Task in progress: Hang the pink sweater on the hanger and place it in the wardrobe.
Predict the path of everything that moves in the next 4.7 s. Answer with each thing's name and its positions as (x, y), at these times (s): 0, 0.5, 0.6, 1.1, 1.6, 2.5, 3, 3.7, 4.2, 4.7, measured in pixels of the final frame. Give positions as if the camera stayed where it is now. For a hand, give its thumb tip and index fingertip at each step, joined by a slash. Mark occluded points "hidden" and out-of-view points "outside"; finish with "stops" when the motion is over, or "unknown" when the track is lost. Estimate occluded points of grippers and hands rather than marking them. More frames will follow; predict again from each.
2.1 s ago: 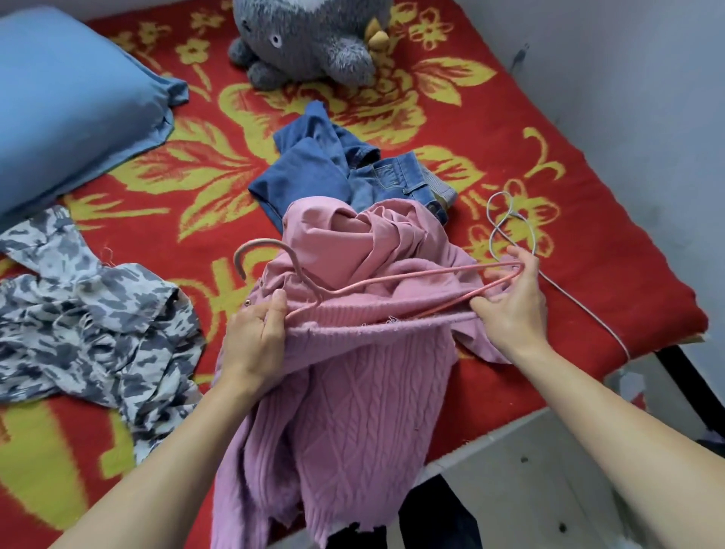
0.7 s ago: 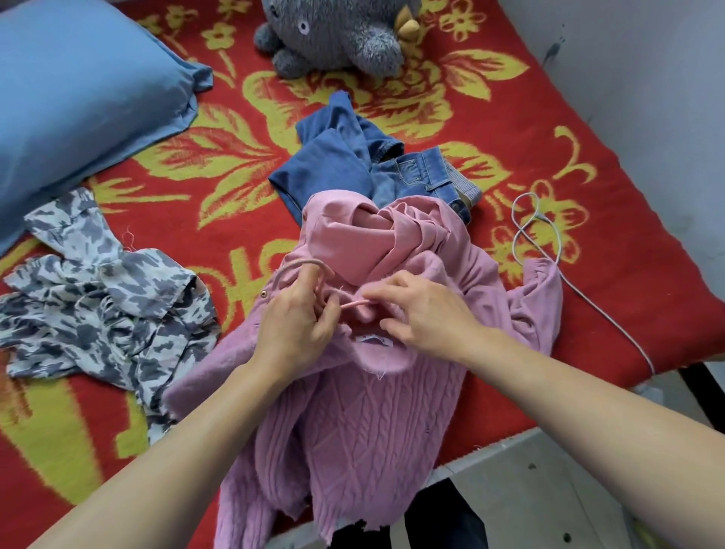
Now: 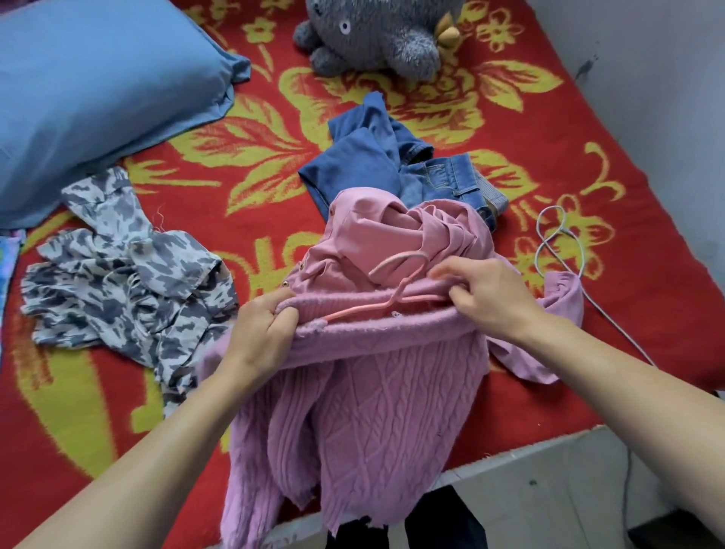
pink knit sweater: (368, 408) (371, 393) (390, 367) (449, 228) hidden hidden hidden hidden hidden hidden
pink wire hanger: (391, 306) (386, 219) (372, 155) hidden hidden hidden hidden hidden hidden hidden
left hand: (288, 310)/(281, 322) (235, 266)/(241, 232) (221, 245)/(178, 142) unknown
right hand: (452, 289)/(428, 276) (373, 204)/(401, 235) (356, 88)/(403, 150) unknown

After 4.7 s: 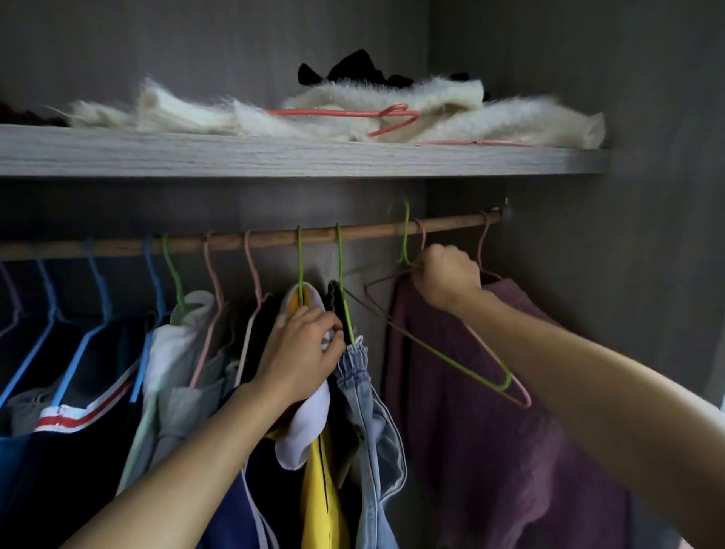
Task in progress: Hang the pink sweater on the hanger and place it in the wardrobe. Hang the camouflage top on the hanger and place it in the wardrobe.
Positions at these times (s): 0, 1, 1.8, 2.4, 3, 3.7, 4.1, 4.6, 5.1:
green wire hanger: (431, 317) outside hidden outside outside outside stops
left hand: (342, 330)/(338, 332) outside outside outside outside outside outside outside outside
right hand: (419, 268)/(425, 264) outside unknown

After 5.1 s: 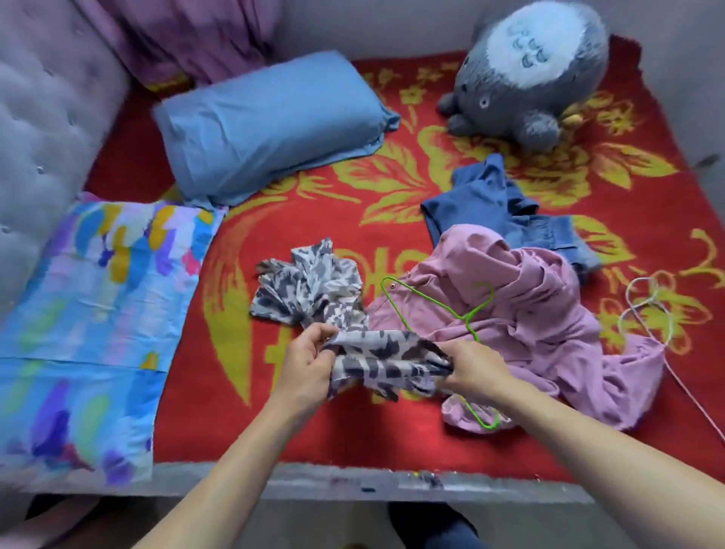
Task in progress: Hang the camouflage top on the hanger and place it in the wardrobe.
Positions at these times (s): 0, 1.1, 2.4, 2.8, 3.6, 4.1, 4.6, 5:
camouflage top: (340, 323) (417, 456) (398, 396) (393, 393) (402, 397) (392, 400) (388, 409) (380, 406)
green wire hanger: (453, 328) hidden (427, 296) (387, 315) (353, 311) (356, 322) (332, 352) (332, 333)
left hand: (328, 352)/(344, 342) outside/(260, 484) (313, 335)/(312, 357) (308, 313)/(300, 336) (319, 314)/(309, 345) (316, 324)/(298, 352) (333, 343)/(318, 364) (323, 329)/(329, 341)
right hand: (430, 383)/(430, 356) (563, 332)/(536, 338) (434, 275)/(431, 291) (393, 298)/(405, 308) (347, 398)/(362, 380) (456, 324)/(454, 296) (445, 327)/(433, 324) (391, 326)/(396, 296)

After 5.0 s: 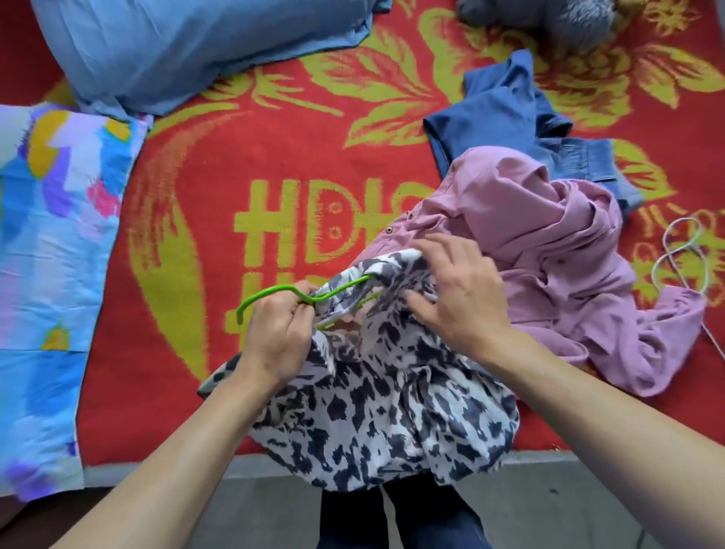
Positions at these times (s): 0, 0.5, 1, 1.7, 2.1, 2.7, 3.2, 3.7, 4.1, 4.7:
camouflage top: (385, 391) (379, 384) (330, 312) hidden hidden hidden hidden hidden hidden hidden
green wire hanger: (323, 306) (328, 301) outside hidden hidden hidden hidden hidden hidden hidden
left hand: (309, 302)/(318, 318) (261, 314)/(283, 306) outside unknown
right hand: (406, 292)/(412, 249) (421, 270)/(415, 267) outside unknown

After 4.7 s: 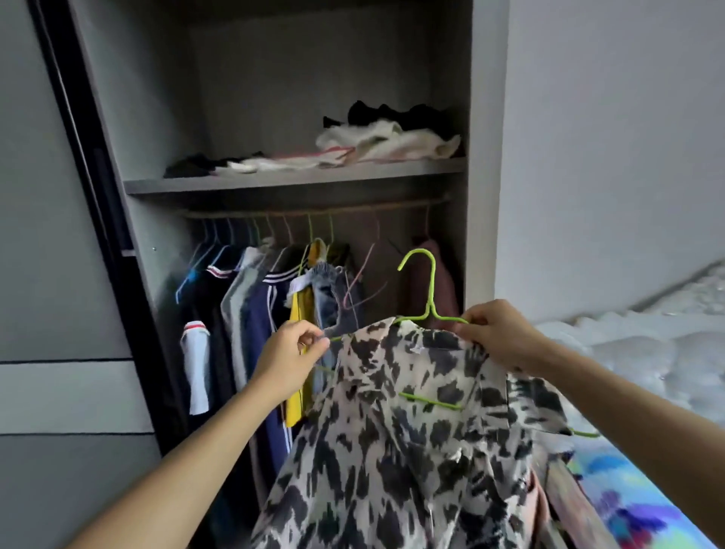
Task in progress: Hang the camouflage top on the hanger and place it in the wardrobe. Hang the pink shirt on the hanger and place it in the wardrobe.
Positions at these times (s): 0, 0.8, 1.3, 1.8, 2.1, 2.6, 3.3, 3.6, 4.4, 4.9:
camouflage top: (408, 447) (405, 319) (389, 313) (385, 321) (385, 321) (385, 321) hidden hidden hidden hidden
green wire hanger: (431, 345) (412, 241) (407, 254) (404, 247) (404, 247) (404, 247) hidden hidden hidden hidden
pink wire hanger: (366, 275) (366, 275) (366, 275) (377, 273) (380, 261) (476, 353) hidden hidden hidden hidden
left hand: (326, 338)/(323, 339) (325, 275)/(323, 273) (320, 270)/(322, 262) (318, 272)/(321, 266) (315, 274)/(317, 266) (385, 323)/(380, 327) outside outside unknown
right hand: (453, 328)/(464, 343) (406, 221)/(409, 224) (409, 242)/(406, 243) (370, 248)/(376, 252) (375, 230)/(381, 233) (501, 310)/(501, 312) unknown

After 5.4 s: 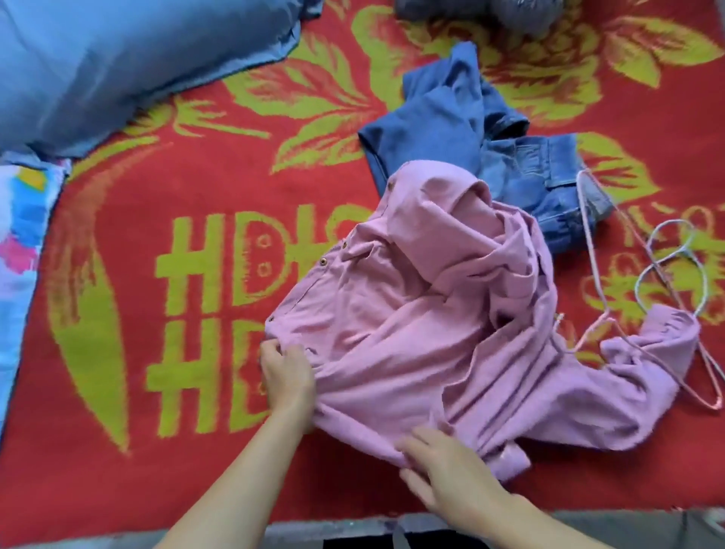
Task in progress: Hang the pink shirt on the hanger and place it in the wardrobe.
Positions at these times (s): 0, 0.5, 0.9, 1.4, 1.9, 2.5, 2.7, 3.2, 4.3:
pink wire hanger: (634, 294) (634, 294) (634, 294) (634, 294) (634, 294) (634, 294) hidden hidden (445, 310)
pink button-up shirt: (453, 328) (378, 327) (359, 313) (329, 339) (305, 413) hidden hidden (171, 463) (284, 404)
left hand: (292, 341)/(289, 341) (200, 424)/(179, 424) (245, 461)/(243, 464) (139, 378)/(119, 350) outside unknown
right hand: (403, 473)/(405, 463) (310, 304)/(305, 297) (209, 355)/(202, 354) (227, 236)/(258, 235) unknown

